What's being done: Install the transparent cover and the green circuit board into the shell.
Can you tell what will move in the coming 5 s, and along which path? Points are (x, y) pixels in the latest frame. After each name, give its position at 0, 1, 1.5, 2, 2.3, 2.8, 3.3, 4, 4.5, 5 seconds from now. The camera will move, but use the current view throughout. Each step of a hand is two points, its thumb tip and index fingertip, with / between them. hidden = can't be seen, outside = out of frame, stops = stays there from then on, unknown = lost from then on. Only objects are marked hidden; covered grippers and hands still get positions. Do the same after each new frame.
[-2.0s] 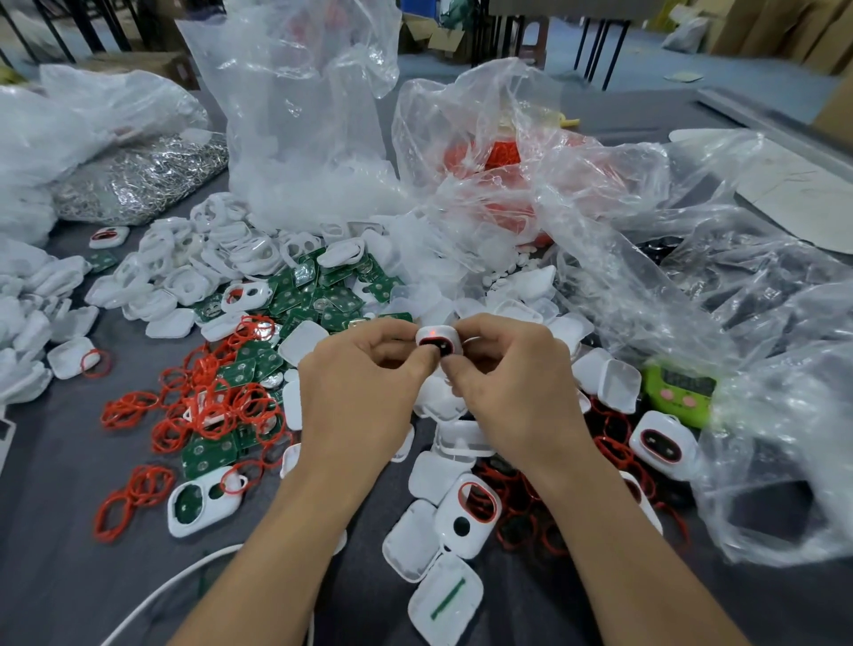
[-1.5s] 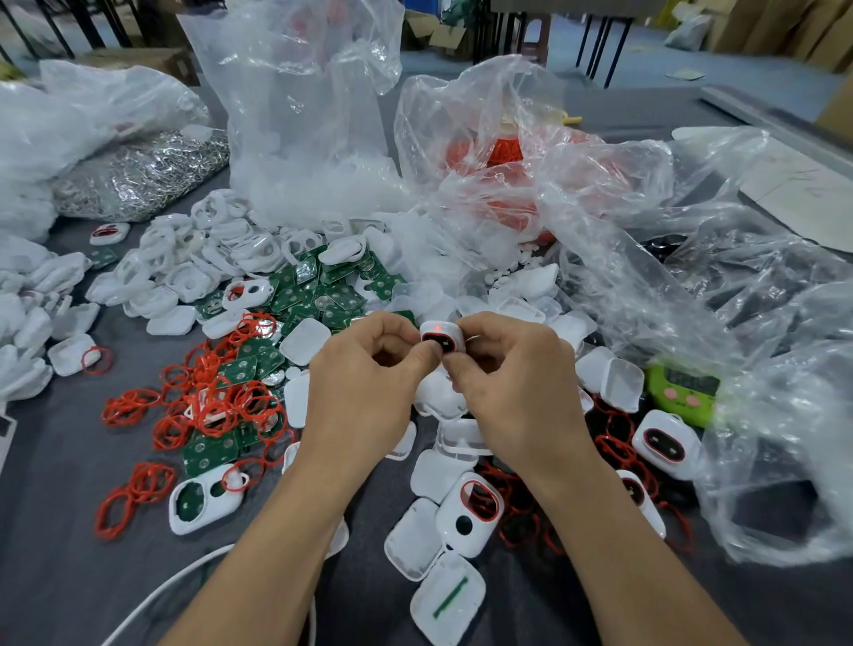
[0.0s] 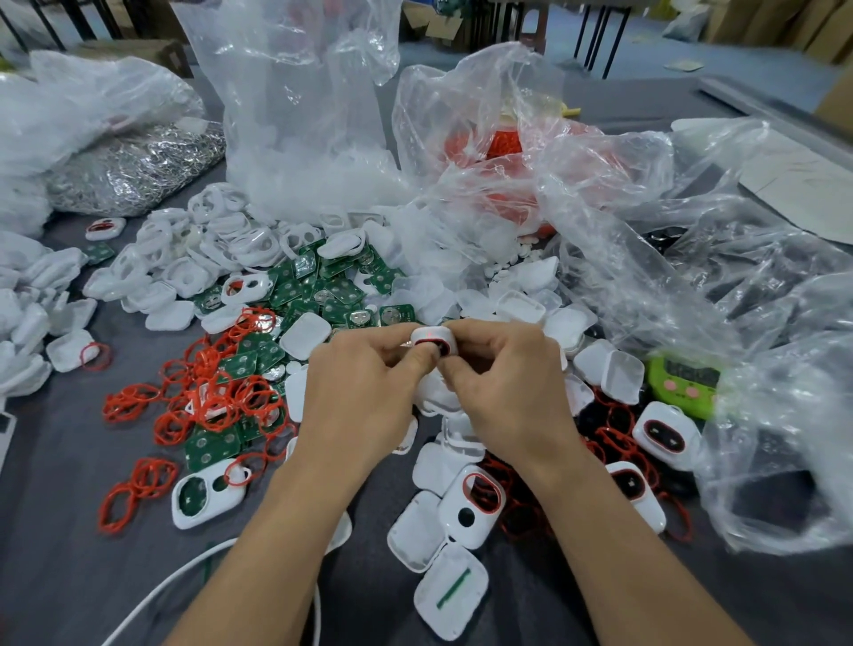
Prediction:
assembled white shell with red-rimmed black window: (432, 342) (440, 336) (445, 330) (449, 333) (437, 326) (438, 325) (428, 338) (436, 328) (446, 328) (430, 337)
left hand: (438, 337)/(456, 327) (430, 331)/(438, 313) (459, 356)/(450, 301) (459, 370)/(458, 290) (447, 348)/(444, 286) (459, 341)/(455, 293) (456, 353)/(429, 293) (438, 340)/(444, 307) (457, 352)/(440, 306) (445, 358)/(434, 317)
right hand: (442, 351)/(429, 343) (447, 348)/(434, 328) (451, 330)/(428, 319) (452, 346)/(429, 316) (444, 352)/(448, 323) (440, 345)/(438, 322) (439, 354)/(427, 336) (435, 344)/(429, 329) (452, 345)/(443, 321) (448, 360)/(436, 338)

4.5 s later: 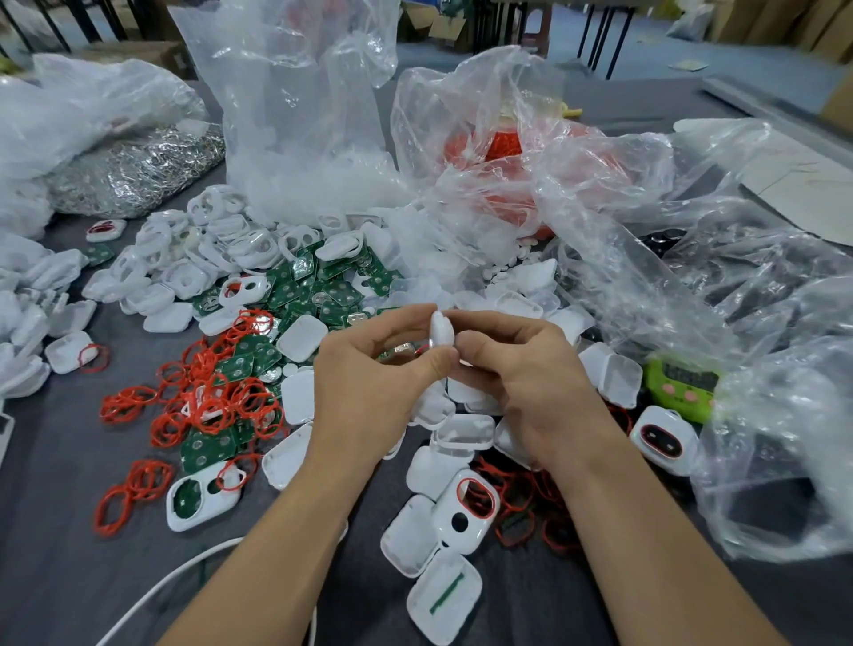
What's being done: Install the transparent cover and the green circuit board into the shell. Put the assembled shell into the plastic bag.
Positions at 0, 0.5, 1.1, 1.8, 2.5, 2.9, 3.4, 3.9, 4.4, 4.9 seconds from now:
assembled white shell with red-rimmed black window: (441, 332) (426, 340) (435, 348) (455, 342) (448, 337) (519, 349) (637, 390) (651, 367) stops
left hand: (454, 355)/(436, 309) (441, 361)/(430, 320) (455, 370)/(443, 324) (442, 343)/(445, 312) (447, 342)/(442, 317) (463, 333)/(460, 325) (474, 358)/(484, 352) (461, 358)/(474, 351) (433, 349)/(423, 290) (407, 351)/(426, 363)
right hand: (448, 348)/(439, 325) (444, 363)/(432, 341) (452, 368)/(439, 358) (458, 342)/(452, 325) (453, 340)/(446, 324) (527, 389)/(489, 323) (675, 422)/(634, 384) (610, 469)/(604, 450) (555, 333)/(525, 303) (484, 314)/(466, 308)

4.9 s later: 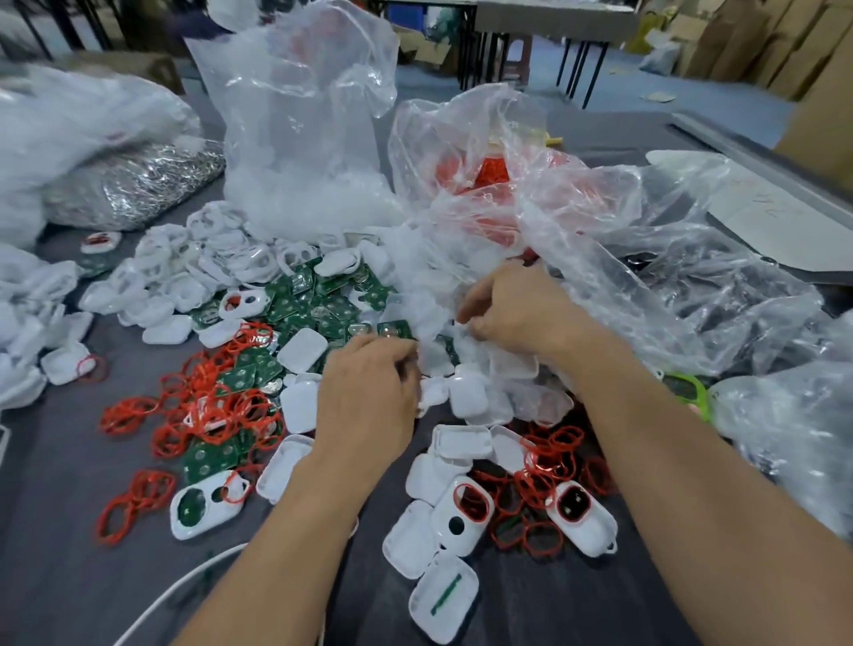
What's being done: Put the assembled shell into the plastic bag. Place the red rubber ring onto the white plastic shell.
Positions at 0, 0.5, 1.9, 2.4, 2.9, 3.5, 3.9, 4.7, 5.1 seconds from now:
white front shell with two holes: (208, 503) (208, 503) (208, 503) (209, 441) (307, 350) (288, 334) (390, 349) (412, 340) (399, 339)
red rubber ring: hidden hidden hidden hidden hidden (335, 392) (365, 371) (424, 329) (408, 336)
left hand: (403, 363)/(421, 374) (286, 341)/(290, 302) (171, 418)/(203, 374) (211, 425)/(230, 404) (308, 332)/(322, 299) (266, 309)/(305, 307) (383, 321)/(408, 322) (408, 384)/(447, 343) (400, 333)/(400, 339)
right hand: (475, 328)/(458, 322) (377, 365)/(357, 360) (327, 377)/(325, 327) (305, 414)/(284, 398) (316, 353)/(299, 386) (342, 391)/(322, 393) (407, 354)/(417, 347) (424, 348)/(423, 327) (409, 353)/(404, 327)

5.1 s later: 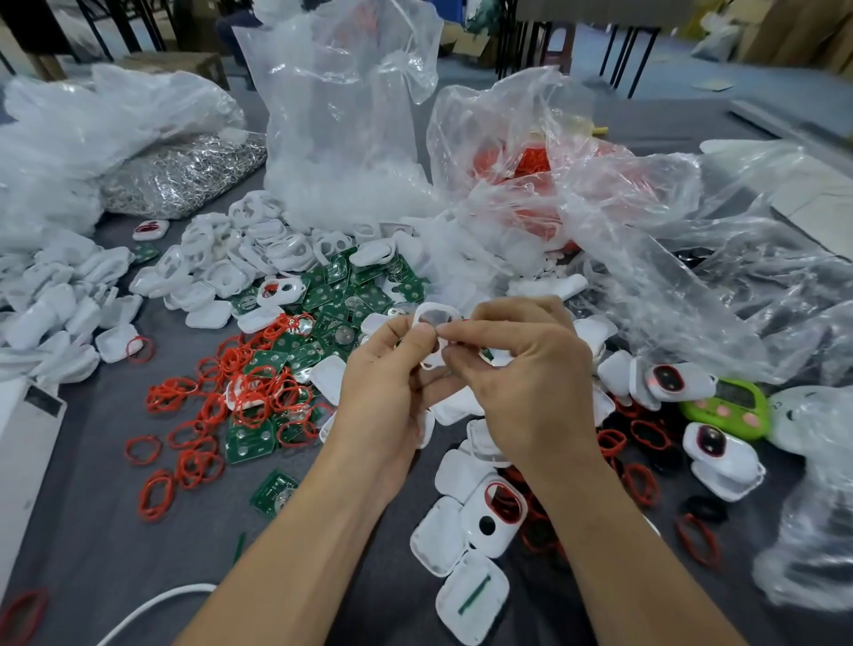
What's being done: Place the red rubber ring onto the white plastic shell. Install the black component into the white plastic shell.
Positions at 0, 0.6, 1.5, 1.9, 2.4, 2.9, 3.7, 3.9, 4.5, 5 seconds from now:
white front shell with two holes: (435, 330) (445, 339) (450, 348) (445, 353) (445, 361) (442, 363) (450, 380) (453, 374) (441, 364) (431, 356)
red rubber ring: (443, 328) (450, 333) (457, 337) (450, 341) (450, 346) (446, 350) (457, 368) (458, 364) hidden hidden
left hand: (435, 325)/(434, 330) (460, 338)/(462, 313) (444, 346)/(465, 310) (443, 345)/(466, 321) (432, 346)/(455, 328) (429, 348)/(452, 325) (441, 359)/(479, 349) (453, 369)/(481, 342) (437, 357)/(457, 307) (436, 350)/(455, 349)
right hand: (443, 345)/(439, 319) (448, 330)/(464, 317) (460, 346)/(458, 324) (453, 351)/(448, 331) (457, 358)/(463, 340) (459, 355)/(457, 349) (462, 395)/(481, 361) (464, 389)/(480, 359) (440, 335)/(431, 319) (473, 342)/(471, 333)

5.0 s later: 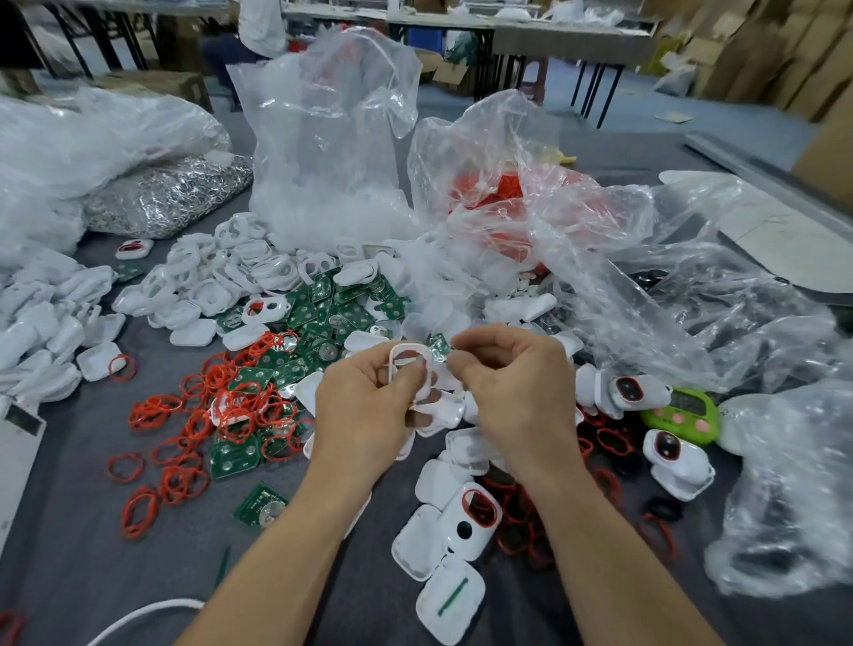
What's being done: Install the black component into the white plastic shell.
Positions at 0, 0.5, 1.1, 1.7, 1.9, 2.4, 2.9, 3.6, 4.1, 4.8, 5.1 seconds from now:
white front shell with two holes: (412, 370) (363, 359) (454, 326) (428, 344) (425, 342) (426, 346) (434, 352) (428, 338) (420, 347) (439, 350) (442, 346)
small black oval component: hidden hidden hidden hidden hidden hidden (461, 324) (454, 346) (504, 318) (513, 334) (473, 339)
left hand: (416, 364)/(434, 363) (364, 356)/(383, 359) (460, 327)/(471, 323) (437, 342)/(446, 339) (436, 343)/(445, 341) (434, 350)/(447, 349) (445, 356)/(441, 328) (439, 345)/(453, 321) (434, 351)/(448, 349) (448, 356)/(443, 351) (450, 346)/(453, 307)
right hand: (452, 356)/(449, 348) (457, 355)/(433, 333) (604, 317)/(602, 321) (614, 294)/(602, 310) (601, 295)/(591, 302) (637, 289)/(621, 298) (469, 337)/(467, 330) (465, 347)/(463, 331) (504, 326)/(494, 322) (485, 336)/(483, 333) (490, 336)/(478, 336)

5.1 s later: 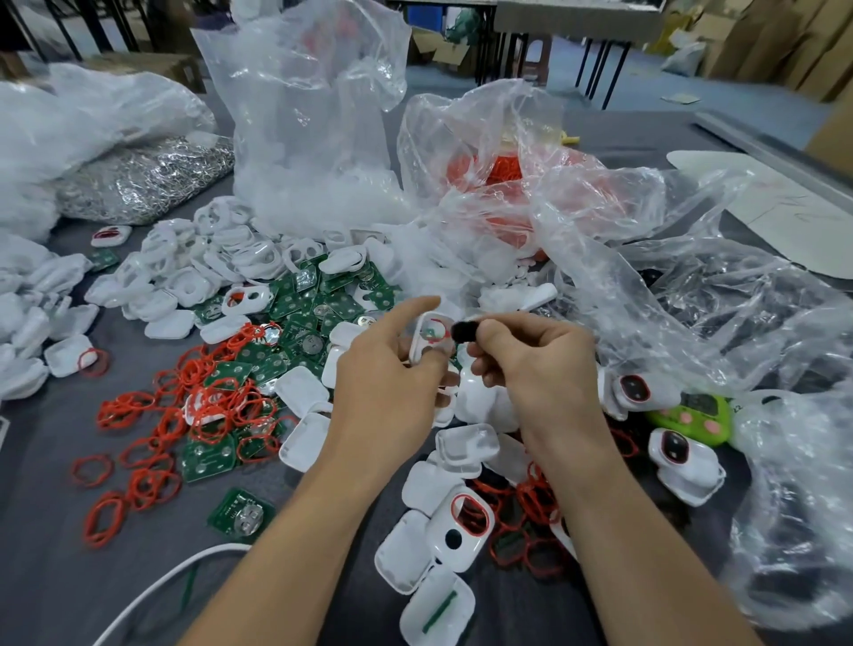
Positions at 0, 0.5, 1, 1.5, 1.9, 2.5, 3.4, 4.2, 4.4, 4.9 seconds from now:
white front shell with two holes: (432, 340) (449, 347) (455, 353) (353, 320) (333, 316) (338, 318) (384, 333) stops
small black oval component: (465, 332) (447, 340) (449, 337) (354, 309) (333, 305) (337, 308) (387, 323) stops
left hand: (440, 340)/(443, 297) (451, 351)/(473, 333) (444, 355)/(482, 345) (349, 310)/(370, 299) (335, 306)/(349, 294) (343, 310)/(360, 295) (388, 324)/(407, 318) stops
right hand: (483, 329)/(470, 329) (461, 331)/(466, 338) (459, 332)/(466, 346) (474, 374)/(461, 378) (449, 340)/(419, 335) (520, 291)/(505, 285) (518, 271)/(510, 255) (506, 332)/(488, 329) (503, 329)/(488, 329) (501, 322)/(498, 324)

